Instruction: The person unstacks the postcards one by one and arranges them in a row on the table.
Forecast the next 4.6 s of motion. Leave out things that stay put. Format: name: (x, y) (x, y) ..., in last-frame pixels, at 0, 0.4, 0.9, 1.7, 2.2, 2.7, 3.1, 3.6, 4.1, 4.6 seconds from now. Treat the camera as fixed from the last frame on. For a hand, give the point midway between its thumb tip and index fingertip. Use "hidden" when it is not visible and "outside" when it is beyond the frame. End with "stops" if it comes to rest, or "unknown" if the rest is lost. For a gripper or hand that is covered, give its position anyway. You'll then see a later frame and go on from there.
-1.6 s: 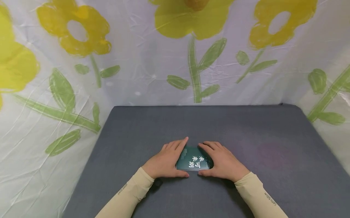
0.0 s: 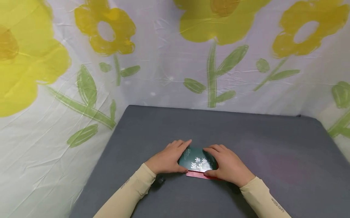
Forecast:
green postcard with large calligraphy: (197, 160) (174, 149) (154, 138) (149, 139) (154, 138) stops
red postcard: (198, 174) (198, 174) (198, 174) (198, 174) (198, 174) (198, 174) (207, 168) (206, 168) stops
left hand: (186, 154) (166, 145) (149, 135) (143, 136) (149, 135) (190, 157) (194, 163) stops
right hand: (200, 160) (179, 149) (160, 139) (156, 139) (173, 139) (197, 157) (205, 167) stops

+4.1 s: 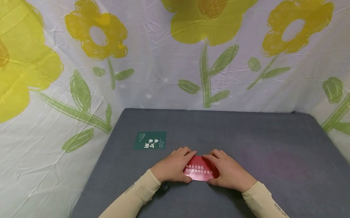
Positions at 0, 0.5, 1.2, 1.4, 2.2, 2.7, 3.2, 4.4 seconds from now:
red postcard: (201, 168) (200, 169) (188, 150) (184, 145) (179, 141) (179, 141) (183, 139) (183, 139)
left hand: (191, 165) (191, 164) (180, 148) (176, 143) (172, 139) (171, 139) (184, 151) (191, 166)
right hand: (202, 169) (202, 168) (190, 151) (186, 146) (182, 142) (182, 142) (194, 151) (201, 168)

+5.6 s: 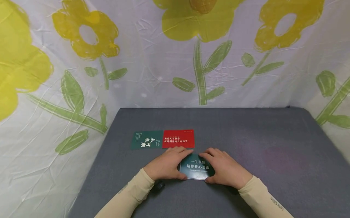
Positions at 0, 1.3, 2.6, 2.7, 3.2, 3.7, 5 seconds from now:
teal postcard with horizontal text: (197, 166) (212, 141) (215, 139) stops
left hand: (187, 164) (200, 140) (193, 146) (191, 151) (187, 164) stops
right hand: (199, 167) (211, 141) (206, 150) (205, 155) (202, 169) stops

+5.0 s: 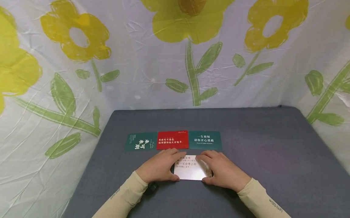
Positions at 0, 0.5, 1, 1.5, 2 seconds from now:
pale pink postcard: (192, 167) (194, 167) (204, 160) (228, 145) (236, 140)
left hand: (180, 166) (182, 164) (191, 158) (215, 143) (225, 137)
right hand: (196, 169) (196, 168) (206, 160) (230, 146) (239, 141)

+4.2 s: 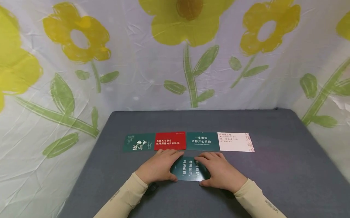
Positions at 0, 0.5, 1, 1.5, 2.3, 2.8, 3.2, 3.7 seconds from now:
teal postcard with three text columns: (189, 168) (189, 169) (188, 169) (188, 169) (189, 167) (193, 165) (213, 156) (252, 144)
left hand: (178, 166) (178, 167) (177, 167) (177, 167) (178, 166) (182, 163) (202, 155) (240, 141)
right hand: (194, 170) (194, 169) (194, 169) (195, 169) (194, 168) (199, 166) (218, 156) (254, 143)

